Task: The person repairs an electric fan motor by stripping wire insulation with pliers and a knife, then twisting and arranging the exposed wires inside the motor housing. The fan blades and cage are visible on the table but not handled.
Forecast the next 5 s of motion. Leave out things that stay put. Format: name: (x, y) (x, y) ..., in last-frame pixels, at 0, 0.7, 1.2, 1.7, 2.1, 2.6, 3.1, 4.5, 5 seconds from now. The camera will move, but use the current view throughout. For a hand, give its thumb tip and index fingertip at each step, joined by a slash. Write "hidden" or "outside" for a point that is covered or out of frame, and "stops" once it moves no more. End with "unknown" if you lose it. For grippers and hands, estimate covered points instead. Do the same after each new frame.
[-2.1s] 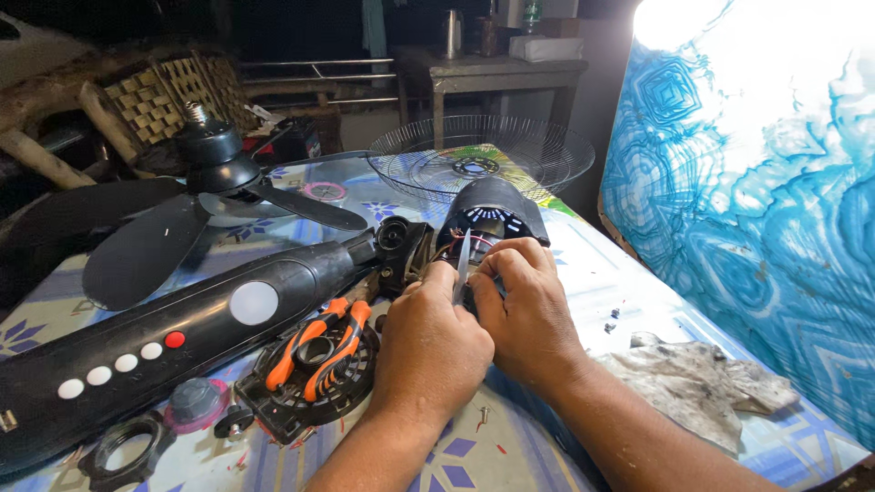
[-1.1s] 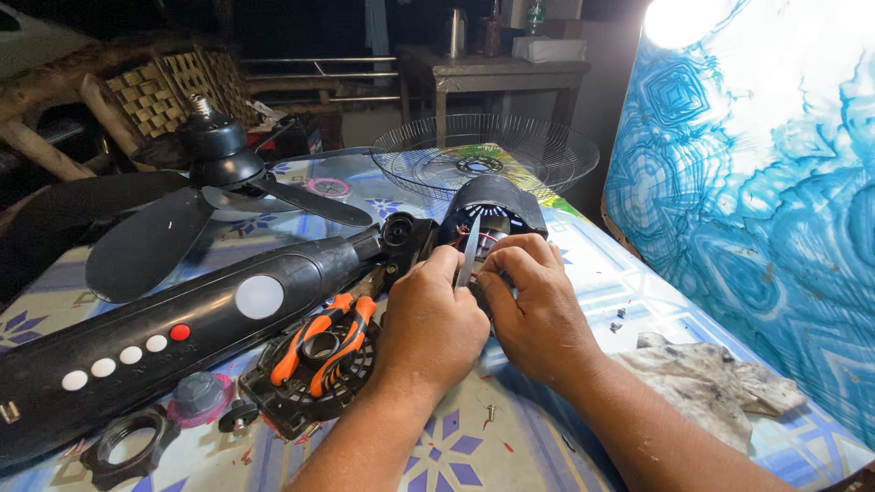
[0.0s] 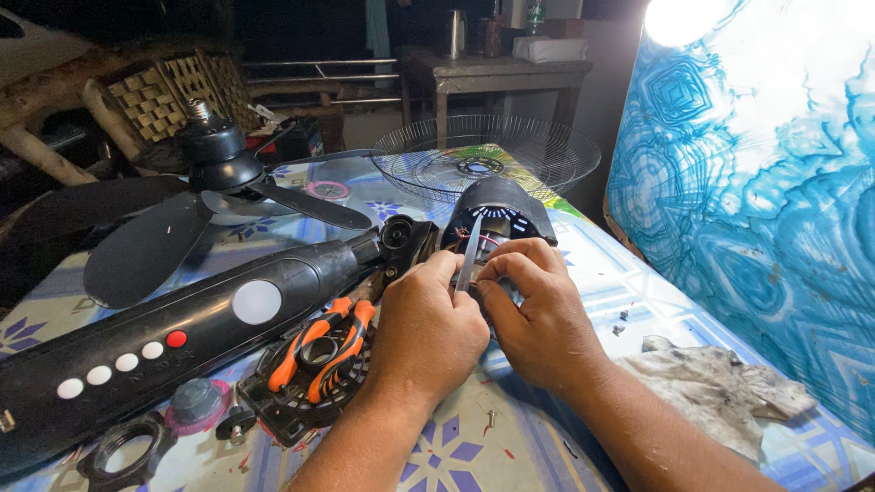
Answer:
left hand: (456, 288)/(469, 269) (460, 296)/(466, 276) (464, 311)/(464, 294) (456, 298)/(471, 279) (457, 296)/(466, 285) (459, 298)/(468, 286) (462, 295)/(473, 283) (462, 286)/(486, 262) (460, 286)/(482, 262)

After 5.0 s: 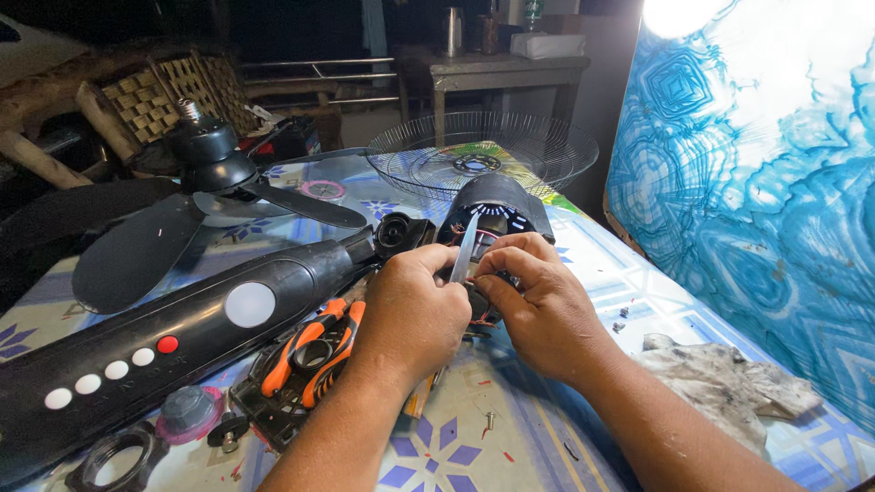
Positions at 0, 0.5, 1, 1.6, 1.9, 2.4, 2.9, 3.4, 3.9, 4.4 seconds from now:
kitchen knife: (465, 251) (470, 253) (469, 248) (467, 251) (468, 257) (439, 245) (446, 234) (448, 240) (452, 262) (463, 289)
thin red wire: hidden hidden hidden hidden hidden (475, 274) (471, 271) (474, 270) (486, 257) (482, 260)
left hand: (454, 285)/(477, 261) (457, 290)/(479, 264) (468, 281)/(475, 262) (463, 285)/(471, 269) (459, 292)/(473, 274) (464, 277)/(452, 273) (461, 275)/(460, 276) (466, 274)/(463, 278) (439, 277)/(421, 301) (444, 309)/(432, 317)
right hand: (482, 285)/(481, 277) (481, 283)/(481, 278) (483, 285)/(479, 285) (479, 288)/(477, 282) (480, 284)/(484, 279) (488, 280)/(487, 275) (484, 282)/(479, 269) (480, 287)/(479, 274) (491, 271)/(488, 260) (493, 267)/(491, 259)

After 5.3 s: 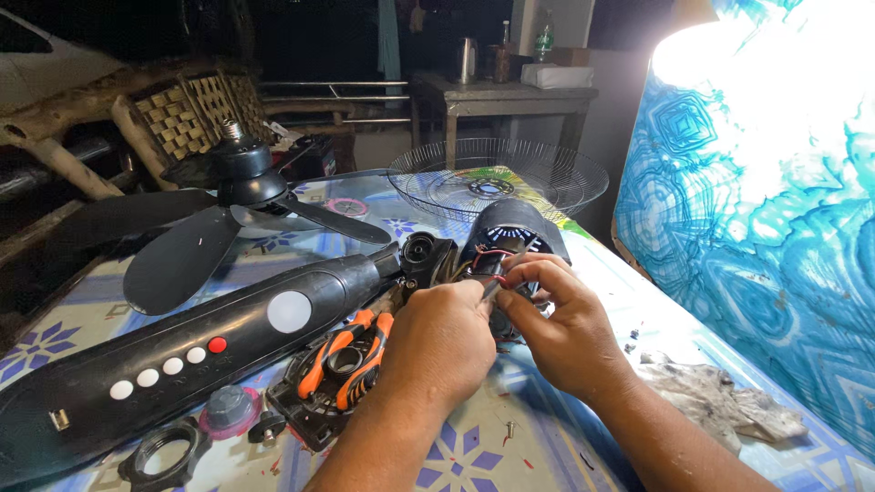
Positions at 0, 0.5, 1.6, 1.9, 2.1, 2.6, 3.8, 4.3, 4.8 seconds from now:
kitchen knife: (498, 277) (505, 278) (507, 274) (507, 270) (508, 269) (513, 273) (502, 258) stops
right hand: (501, 299)/(503, 286) (489, 304)/(474, 282) (485, 301)/(472, 291) (487, 299)/(475, 288) (487, 301)/(478, 291) (492, 303)/(479, 298) (500, 292)/(485, 285) (497, 301)/(475, 268) (493, 292)/(480, 291)

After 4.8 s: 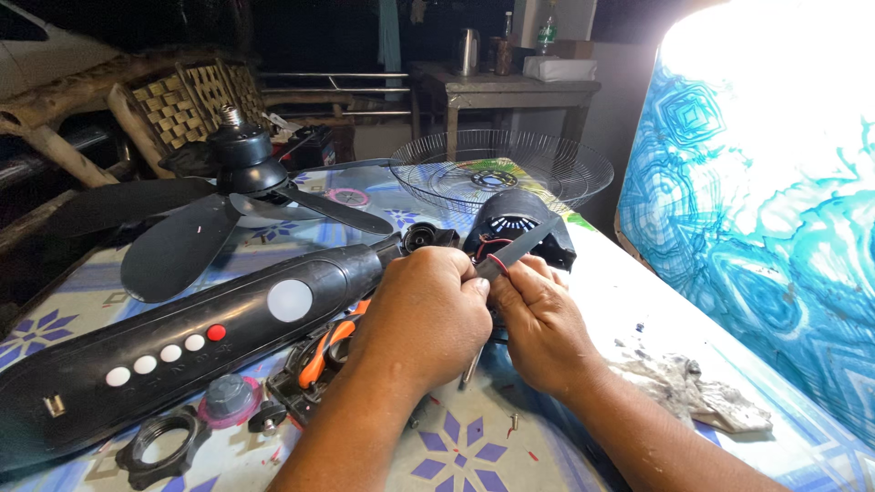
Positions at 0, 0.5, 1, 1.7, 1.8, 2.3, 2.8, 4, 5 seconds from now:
kitchen knife: (510, 253) (475, 270) (465, 248) (434, 211) (421, 208) (480, 199) (493, 210) (501, 223) (480, 210)
thin red wire: (498, 262) (507, 259) (517, 258) (524, 231) (536, 224) (527, 263) (528, 268) (527, 278) (536, 252)
fan motor with black housing: (514, 254) (515, 261) (519, 259) (513, 234) stops
left hand: (480, 284)/(471, 298) (445, 268)/(430, 279) (440, 277)/(430, 286) (445, 248)/(419, 230) (424, 252)/(414, 243) (460, 240)/(452, 208) (478, 244)/(461, 199) (480, 270)/(475, 185) (481, 263)/(466, 260)
right hand: (496, 282)/(482, 281) (504, 276)/(492, 283) (515, 272)/(488, 277) (498, 215)/(470, 223) (523, 191)/(481, 210) (507, 217)/(488, 217) (495, 227)/(485, 229) (507, 230)/(496, 230) (540, 196)/(527, 186)

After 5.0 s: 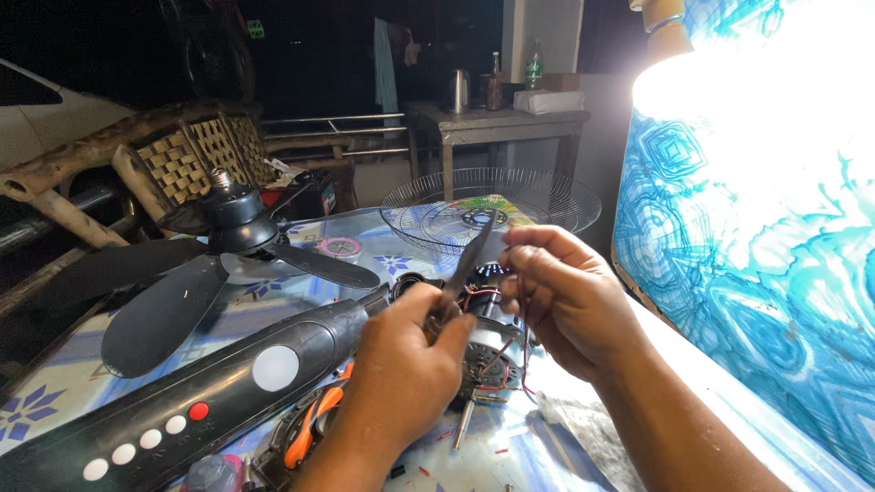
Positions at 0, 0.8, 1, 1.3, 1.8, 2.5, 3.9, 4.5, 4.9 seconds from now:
kitchen knife: (465, 268) (475, 281) (468, 283) (468, 283) (484, 280) (484, 283) (494, 284) (500, 286) (502, 290)
thin red wire: (524, 307) (517, 315) (510, 317) (501, 317) (528, 354) (526, 354) (535, 354) stops
left hand: (468, 322)/(454, 318) (505, 334)/(500, 340) (501, 333)/(493, 339) (504, 334)/(496, 334) (479, 312)/(459, 295) (472, 317)/(450, 269) (479, 313)/(465, 278) (480, 319)/(469, 322) (479, 316)/(451, 343)
right hand: (524, 252)/(511, 241) (517, 251)/(513, 240) (515, 254)/(507, 243) (497, 260)/(490, 247) (486, 283)/(476, 283) (480, 289)/(463, 288) (490, 298)/(476, 299) (489, 297)/(473, 295) (484, 304)/(477, 309)

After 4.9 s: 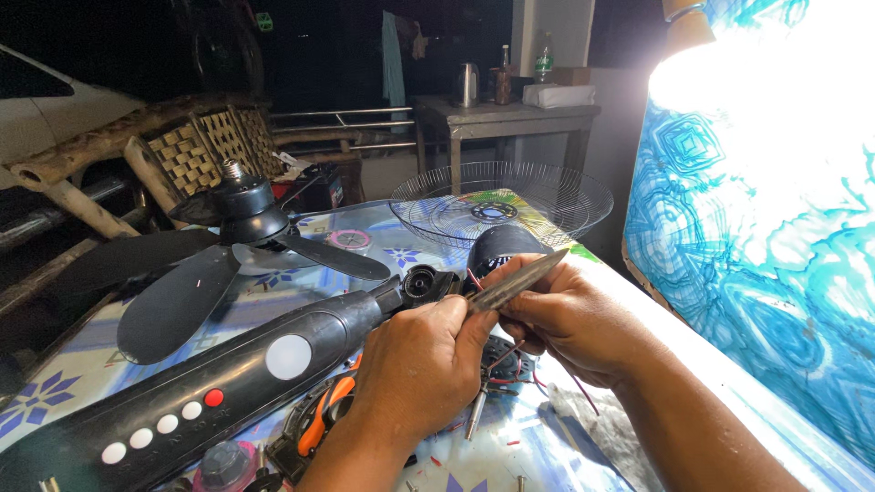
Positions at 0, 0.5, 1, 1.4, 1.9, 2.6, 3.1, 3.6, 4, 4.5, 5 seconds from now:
kitchen knife: (513, 283) (509, 284) (507, 287) (499, 284) (473, 297) (454, 277) (512, 277) (509, 279) (501, 279) (505, 277) (509, 276)
thin red wire: (547, 346) (556, 353) (569, 354) (480, 278) (480, 288) (553, 354) (549, 353) (559, 354) (567, 355) (514, 280) (559, 356)
left hand: (490, 309)/(460, 336) (485, 311)/(459, 334) (482, 313)/(461, 334) (477, 314)/(454, 338) (462, 295)/(443, 321) (477, 304)/(476, 319) (489, 312)/(472, 331) (480, 309)/(461, 326) (471, 309)/(455, 327) (417, 279)/(408, 304) (485, 311)/(468, 326)
right hand: (495, 297)/(487, 302) (503, 295)/(488, 296) (513, 293)/(496, 294) (506, 295)/(493, 298) (508, 307)/(489, 303) (491, 300)/(481, 303) (497, 294)/(482, 300) (505, 291)/(490, 288) (507, 288)/(496, 289) (546, 283)/(531, 281) (508, 291)/(493, 289)

